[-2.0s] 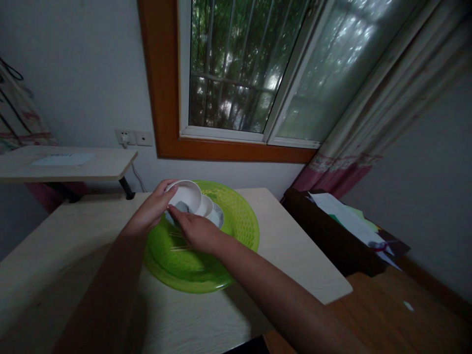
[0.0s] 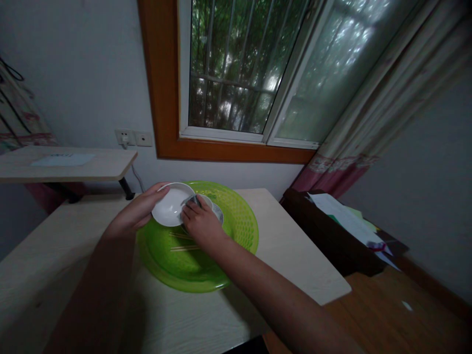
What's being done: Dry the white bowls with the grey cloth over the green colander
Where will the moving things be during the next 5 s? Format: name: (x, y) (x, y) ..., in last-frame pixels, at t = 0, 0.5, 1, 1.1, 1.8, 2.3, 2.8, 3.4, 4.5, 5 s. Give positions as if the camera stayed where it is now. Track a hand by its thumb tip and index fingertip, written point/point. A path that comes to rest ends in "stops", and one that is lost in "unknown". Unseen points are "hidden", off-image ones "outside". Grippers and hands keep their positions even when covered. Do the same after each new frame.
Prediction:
white bowl with red and black print: (173, 204) (178, 202) (182, 201) (182, 201) (182, 199) (182, 198) (171, 203) (171, 206) (172, 195) (182, 197)
grey cloth: (191, 203) (187, 208) (196, 205) (197, 204) (182, 208) (196, 202) (189, 201) (192, 199) (194, 197) (181, 206)
right hand: (184, 221)/(183, 216) (178, 243)/(171, 215) (187, 224)/(182, 212) (188, 223)/(184, 211) (177, 240)/(168, 211) (185, 221)/(180, 213) (181, 223)/(182, 221) (183, 219)/(182, 215) (181, 225)/(181, 204) (178, 239)/(169, 211)

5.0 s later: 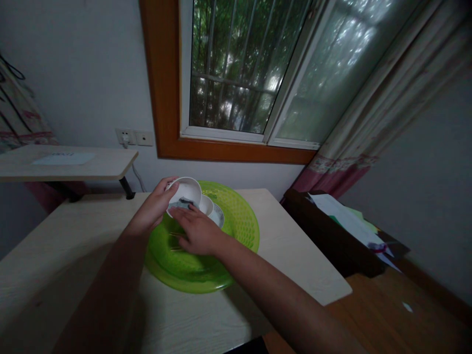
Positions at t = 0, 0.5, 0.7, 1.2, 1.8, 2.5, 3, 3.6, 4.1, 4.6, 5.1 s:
white bowl with red and black print: (183, 197) (183, 197) (183, 197) (184, 197) (180, 200) (168, 210) (179, 199) (180, 199) (182, 199) (176, 202) (175, 201)
grey cloth: (182, 206) (193, 201) (197, 199) (184, 207) (191, 203) (189, 202) (189, 207) (202, 200) (190, 207) (192, 205) (197, 202)
right hand: (179, 239)/(170, 211) (186, 225)/(181, 210) (189, 221)/(185, 208) (177, 238)/(170, 211) (185, 222)/(183, 219) (184, 221)/(186, 221) (174, 239)/(172, 217) (189, 219)/(186, 210) (181, 236)/(170, 216) (180, 224)/(178, 221) (184, 221)/(184, 216)

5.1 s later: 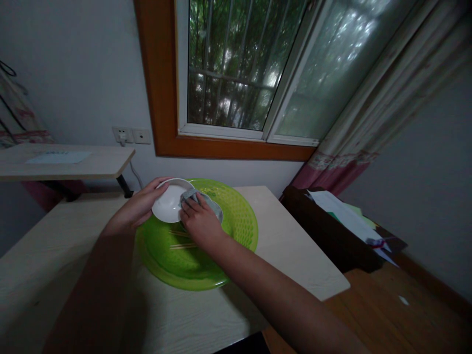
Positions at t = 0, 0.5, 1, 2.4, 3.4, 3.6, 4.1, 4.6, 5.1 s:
white bowl with red and black print: (173, 200) (185, 196) (180, 197) (179, 194) (176, 198) (166, 205) (182, 194) (179, 191) (166, 191)
grey cloth: (195, 200) (186, 206) (191, 201) (181, 207) (186, 204) (185, 202) (181, 208) (183, 206) (201, 207)
left hand: (173, 186)/(175, 179) (179, 184)/(181, 176) (176, 184)/(178, 178) (174, 182)/(175, 175) (171, 185)/(171, 181) (168, 189)/(171, 183) (175, 182)/(177, 175) (170, 180)/(173, 175) (160, 181)/(161, 174)
right hand: (182, 220)/(182, 214) (173, 239)/(167, 207) (182, 229)/(175, 212) (171, 231)/(178, 209) (182, 218)/(181, 216) (180, 221)/(181, 220) (179, 222)/(172, 210) (181, 220)/(173, 211) (217, 185)/(211, 186)

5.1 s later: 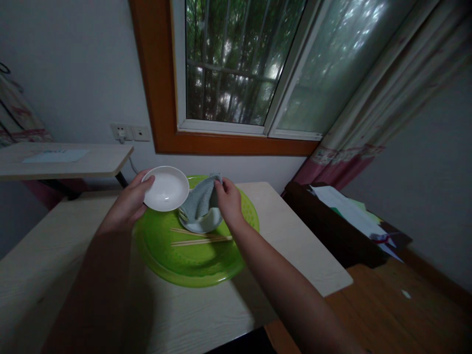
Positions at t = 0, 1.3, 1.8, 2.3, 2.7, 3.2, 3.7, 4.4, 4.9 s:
white bowl with red and black print: (165, 188) (187, 199) (187, 200) (183, 189) (189, 196) (180, 194) (173, 192) (184, 197) (180, 196)
grey cloth: (201, 204) (197, 181) (199, 182) (204, 189) (207, 188) (190, 191) (189, 193) (210, 180) (184, 182)
left hand: (158, 178)/(159, 170) (183, 189)/(184, 173) (179, 192)/(182, 189) (181, 192)/(175, 179) (184, 190)/(185, 188) (182, 186)/(181, 176) (173, 184)/(177, 170) (177, 190)/(183, 187) (170, 187)/(174, 181)
right hand: (217, 181)/(211, 182) (203, 196)/(195, 187) (200, 194)/(197, 189) (192, 196)/(197, 181) (201, 192)/(205, 184) (175, 213)/(190, 182) (185, 200)/(184, 183) (211, 183)/(210, 178) (189, 199)/(183, 182)

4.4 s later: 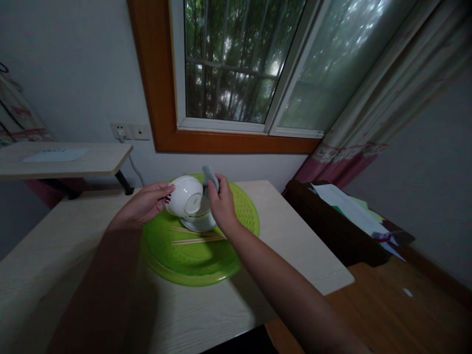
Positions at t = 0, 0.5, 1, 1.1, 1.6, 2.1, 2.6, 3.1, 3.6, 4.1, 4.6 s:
grey cloth: (210, 179) (185, 181) (178, 189) (180, 186) (182, 186) (201, 180) (181, 186) (201, 180) (187, 181) (204, 180) (185, 181)
left hand: (177, 189)/(184, 186) (170, 186)/(174, 179) unknown
right hand: (211, 182)/(210, 176) (189, 198)/(183, 181) (181, 207)/(171, 193) (186, 201)/(176, 187) (186, 201)/(177, 186) (207, 184)/(199, 175) (187, 203)/(174, 188) (206, 185)/(199, 174) (195, 192)/(184, 180) (203, 184)/(199, 173) (189, 200)/(181, 180)

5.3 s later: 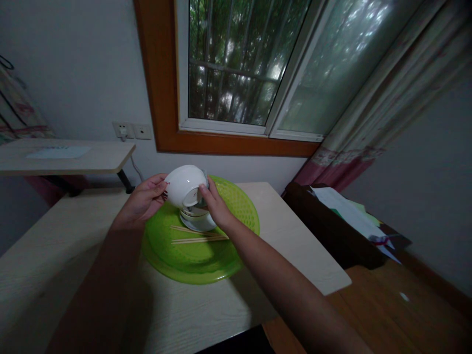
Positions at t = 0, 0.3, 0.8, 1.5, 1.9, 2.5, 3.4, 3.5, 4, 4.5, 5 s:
grey cloth: (205, 185) (206, 197) (210, 185) (192, 180) (202, 180) (195, 177) (194, 178) (199, 177) (180, 185) (204, 178) (190, 181)
left hand: (171, 185)/(173, 179) (169, 184)/(173, 177) (184, 198)/(185, 173) (189, 203)/(184, 183) (191, 205)/(185, 184) (189, 200)/(180, 181) (186, 196)/(177, 179) (184, 193)/(174, 177) (187, 197)/(178, 182) (185, 195)/(175, 178) (191, 205)/(184, 187)
right hand: (201, 186)/(201, 174) (197, 190)/(198, 176) (194, 191)/(202, 171) (189, 197)/(187, 179) (201, 187)/(198, 173) (195, 192)/(191, 174) (195, 193)/(191, 173) (200, 189)/(197, 171) (186, 201)/(178, 183) (204, 186)/(200, 172) (192, 196)/(186, 181)

